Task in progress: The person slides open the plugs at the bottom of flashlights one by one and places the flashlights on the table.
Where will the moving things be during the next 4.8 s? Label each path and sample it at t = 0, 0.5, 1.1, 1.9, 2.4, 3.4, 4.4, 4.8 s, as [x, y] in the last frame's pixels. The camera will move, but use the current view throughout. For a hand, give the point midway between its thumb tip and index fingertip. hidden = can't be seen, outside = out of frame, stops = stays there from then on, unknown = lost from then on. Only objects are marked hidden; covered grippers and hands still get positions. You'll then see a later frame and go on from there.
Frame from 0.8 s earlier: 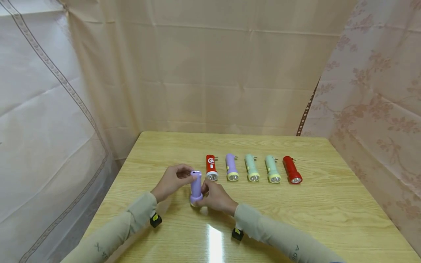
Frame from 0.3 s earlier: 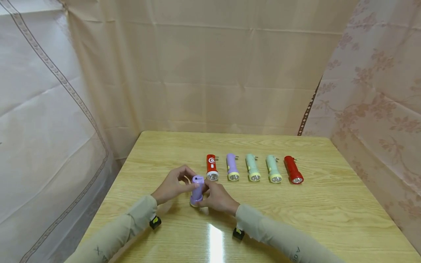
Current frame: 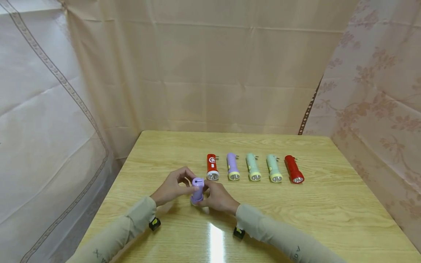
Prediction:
purple flashlight with yellow rim: [197, 191] [196, 191] [197, 191] [197, 192] [196, 191] [191, 190] [189, 176] [189, 173]
left hand: [197, 184] [195, 180] [196, 181] [196, 181] [197, 185] [192, 177] [189, 160] [189, 157]
right hand: [196, 197] [197, 198] [197, 198] [197, 196] [196, 197] [193, 198] [190, 185] [191, 180]

